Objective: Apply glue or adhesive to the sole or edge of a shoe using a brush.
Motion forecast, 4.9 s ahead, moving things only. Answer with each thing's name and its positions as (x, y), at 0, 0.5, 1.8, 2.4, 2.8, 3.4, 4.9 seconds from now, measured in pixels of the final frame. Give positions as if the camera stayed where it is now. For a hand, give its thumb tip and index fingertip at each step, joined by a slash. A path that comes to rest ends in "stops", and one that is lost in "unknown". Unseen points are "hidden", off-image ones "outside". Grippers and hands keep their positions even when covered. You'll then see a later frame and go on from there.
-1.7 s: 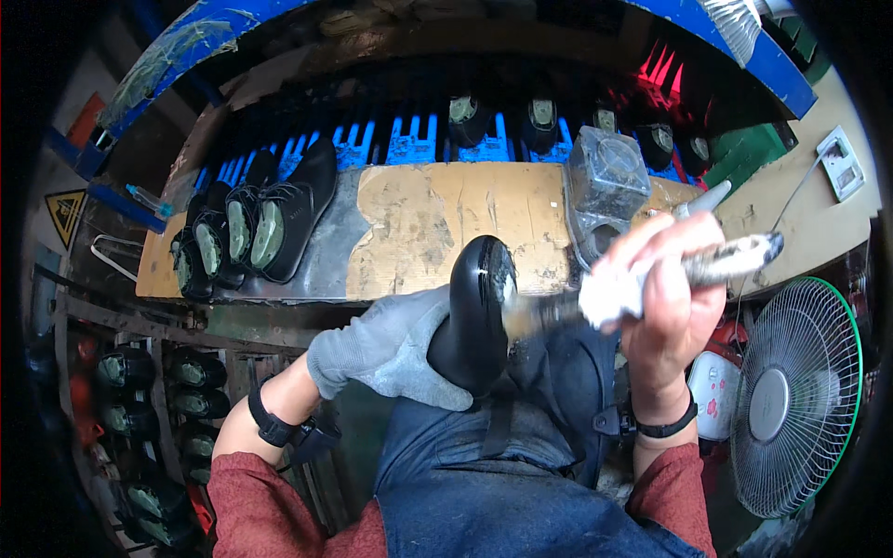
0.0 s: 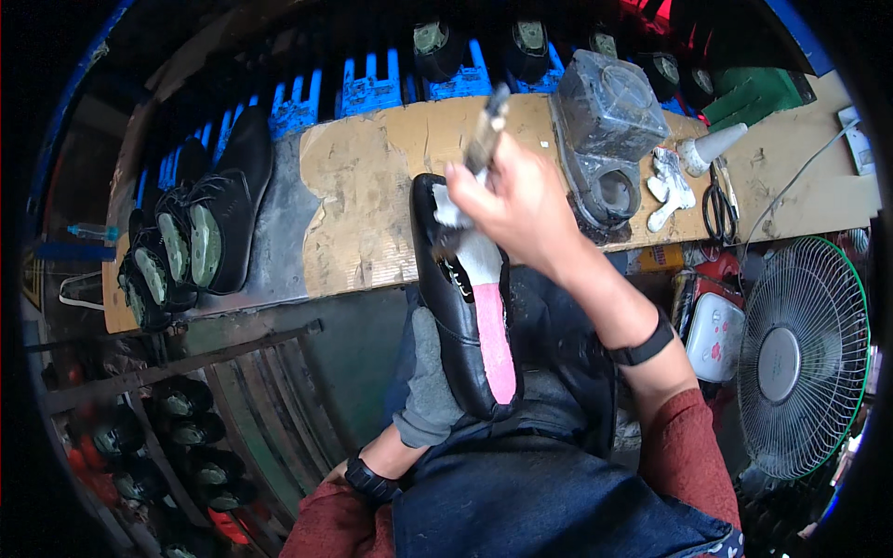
glue brush with taped handle: (470, 170) (529, 295) (551, 356) (651, 323) (599, 141) (574, 257) (671, 216)
black leather shoe: (467, 300) (458, 296) (380, 371) (453, 308) (431, 287) (425, 278) (397, 56)
left hand: (455, 318)/(480, 295) (492, 329)/(484, 292) (422, 344)/(382, 284) (435, 330)/(416, 267) (421, 334)/(384, 304) (402, 311)/(387, 280) (285, 114)/(234, 94)
right hand: (452, 182)/(478, 179) (500, 302)/(522, 290) (546, 382)/(558, 334) (630, 350)/(617, 330) (607, 120)/(594, 126) (550, 262)/(558, 245) (668, 205)/(669, 205)

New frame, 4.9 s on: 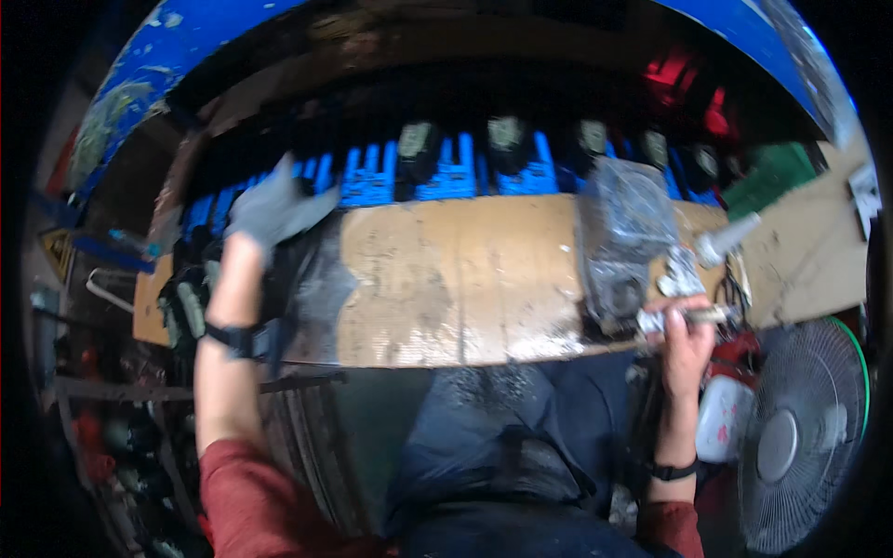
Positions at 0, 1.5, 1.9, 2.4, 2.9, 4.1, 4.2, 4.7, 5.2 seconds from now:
glue brush with taped handle: (673, 318) (517, 329) (488, 257) (543, 388) (582, 534) (571, 408) (562, 416) (664, 293) (517, 335)
black leather shoe: (283, 286) (443, 423) (443, 421) (447, 423) (450, 416) (461, 408) (460, 408) (451, 394) (464, 383)
left hand: (332, 194)/(285, 162) (413, 424)/(418, 386) (409, 438)/(421, 398) (424, 419)/(425, 381) (444, 405)/(429, 369) (455, 454)/(475, 389) (447, 436)/(475, 382) (399, 401)/(452, 388) (424, 387)/(465, 371)
right hand: (671, 309)/(672, 308) (502, 314)/(511, 323) (474, 247)/(484, 260) (523, 374)/(531, 382) (545, 553)/(569, 518) (547, 410)/(568, 398) (535, 424)/(551, 410) (650, 288)/(659, 290) (505, 323)/(516, 327)

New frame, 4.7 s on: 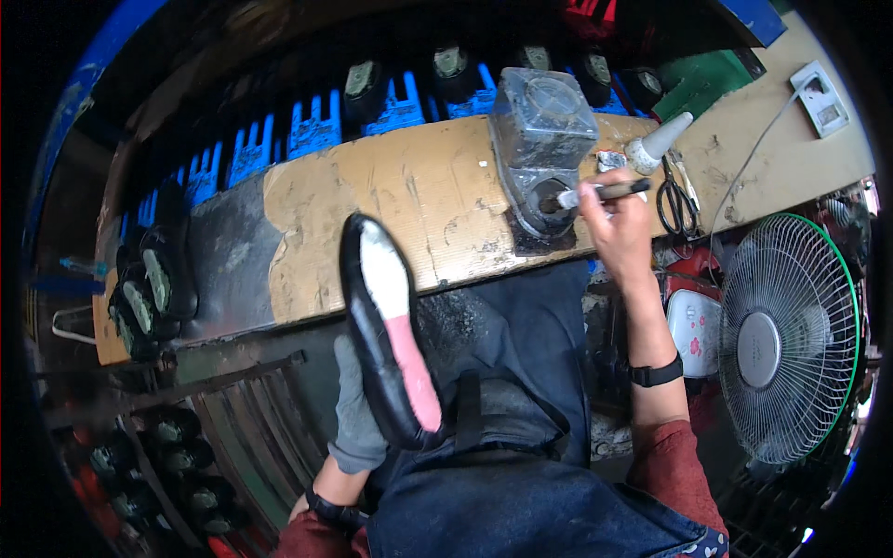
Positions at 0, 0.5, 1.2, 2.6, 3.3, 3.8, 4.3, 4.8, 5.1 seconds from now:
glue brush with taped handle: (597, 194) (437, 246) (465, 336) (453, 394) (561, 220) (579, 202) (609, 203) (583, 207) (613, 212)
black leather shoe: (391, 332) (400, 318) (393, 328) (389, 428) (291, 143) (318, 86) (320, 96) stops
black leather shoe: (167, 265) (167, 265) (167, 265) (167, 265) (167, 265) (167, 265) (187, 253) (206, 267) (297, 313)
left hand: (338, 348)/(390, 325) (360, 327)/(400, 304) (350, 319)/(400, 294) (367, 359)/(328, 315) (268, 159)/(291, 152) (344, 57)/(317, 38) (201, 251)/(165, 234) (227, 281)/(183, 211) (303, 302)/(271, 263)
right hand: (581, 189)/(592, 192) (421, 235)/(435, 239) (428, 359)/(447, 350) (452, 400)/(456, 408) (548, 238)/(548, 216) (556, 216)/(562, 198) (600, 203)/(600, 195) (569, 210)/(572, 193) (606, 200)/(603, 201)

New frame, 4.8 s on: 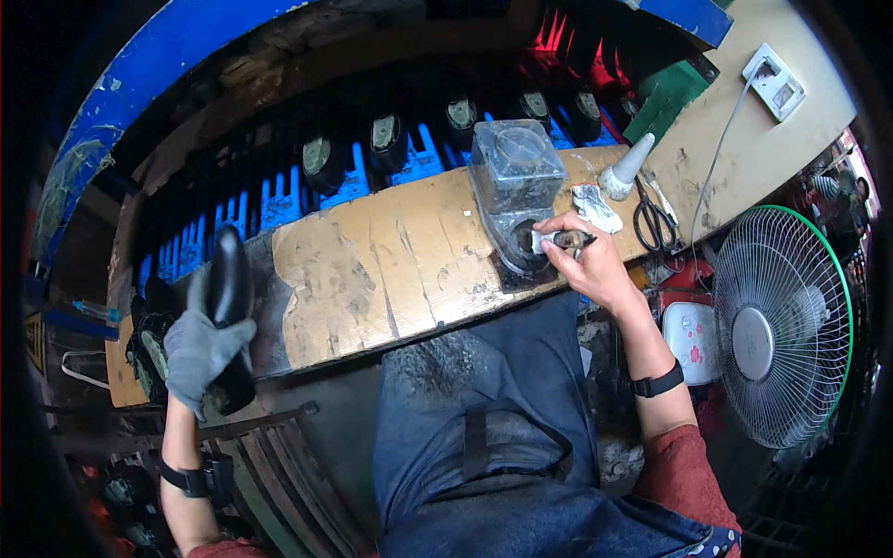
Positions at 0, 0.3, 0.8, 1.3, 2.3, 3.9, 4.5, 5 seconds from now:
glue brush with taped handle: (558, 241) (588, 241) (407, 273) (382, 230) (422, 282) (505, 407) (471, 289) (484, 421)
black leather shoe: (223, 318) (310, 357) (382, 391) (380, 390) (387, 390) (363, 363) (396, 382) (383, 380)
left hand: (244, 331)/(199, 267) (315, 348)/(285, 314) (369, 404)/(345, 361) (378, 421)/(349, 372) (373, 390)/(358, 358) (368, 376)/(334, 300) (415, 446)/(397, 359) (403, 449)/(399, 378)
right hand: (546, 246)/(547, 231) (580, 231)/(578, 232) (397, 262)/(406, 267) (369, 220)/(382, 235) (401, 265)/(414, 274) (450, 432)/(460, 406) (457, 270)/(459, 279) (450, 434)/(461, 414)

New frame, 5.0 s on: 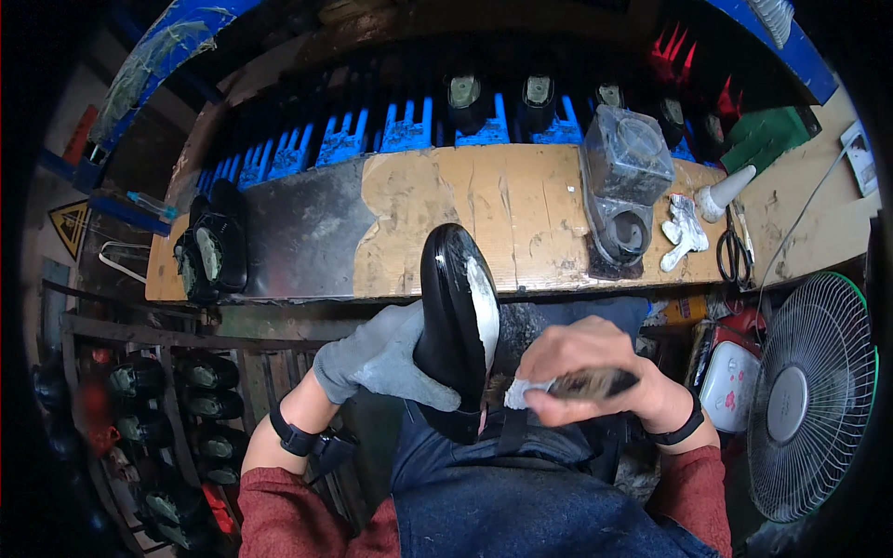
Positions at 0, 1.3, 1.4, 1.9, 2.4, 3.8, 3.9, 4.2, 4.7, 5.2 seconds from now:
glue brush with taped handle: (565, 389) (672, 259) (617, 279) (538, 255) (528, 367) (530, 399) (547, 393) (608, 296) (593, 158) (605, 179)
black leather shoe: (456, 328) (491, 315) (491, 317) (489, 320) (480, 310) (493, 253) (496, 253) (480, 324) (474, 310) (477, 306)
left hand: (455, 403)/(471, 330) (451, 326)/(497, 311) (463, 327)/(503, 316) (497, 341)/(505, 320) (463, 337)/(489, 305) (460, 343)/(458, 303) (461, 343)/(459, 302) (453, 324)/(482, 300) (439, 341)/(438, 321) (425, 334)/(444, 304)
right hand: (526, 395)/(546, 377) (657, 245)/(659, 250) (611, 268)/(614, 271) (507, 255)/(528, 257) (500, 390)/(516, 363) (559, 421)/(550, 404) (561, 416)/(552, 406) (589, 316)/(579, 295) (597, 139)/(584, 145) (600, 171)/(596, 172)

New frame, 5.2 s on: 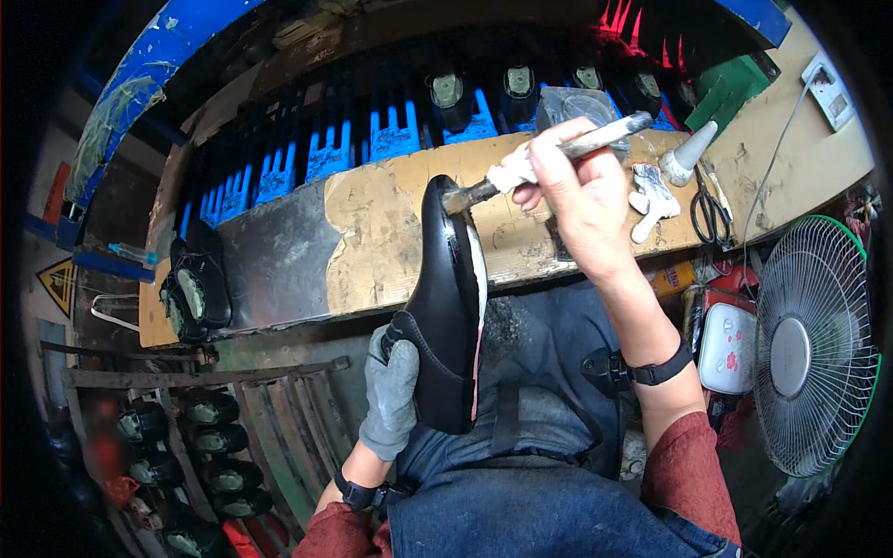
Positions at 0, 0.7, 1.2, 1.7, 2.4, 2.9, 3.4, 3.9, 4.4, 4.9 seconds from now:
glue brush with taped handle: (544, 159) (518, 303) (523, 318) (606, 252) (651, 223) (642, 209) (655, 213) (632, 209) (617, 208) (626, 207)
black leather shoe: (445, 307) (407, 275) (393, 264) (357, 139) (278, 155) (374, 116) (371, 92) (409, 105) stops
black leather shoe: (201, 279) (201, 279) (201, 279) (201, 279) (201, 279) (232, 289) (224, 272) (224, 272) (219, 322) (221, 233)
left hand: (398, 341)/(416, 310) (368, 299)/(396, 270) (357, 288)/(383, 261) (348, 151)/(315, 165) (305, 118)/(278, 142) (248, 307)/(217, 244) (405, 100)/(377, 111) (358, 150)/(315, 114) (229, 328)/(192, 273) (280, 281)/(186, 235)
right hand: (537, 152)/(535, 154) (506, 300)/(510, 295) (500, 327)/(512, 310) (613, 236)/(610, 238) (658, 204)/(654, 213) (632, 205)/(633, 205) (648, 205)/(650, 205) (625, 207)/(626, 199) (608, 207)/(610, 197) (612, 207)/(614, 197)

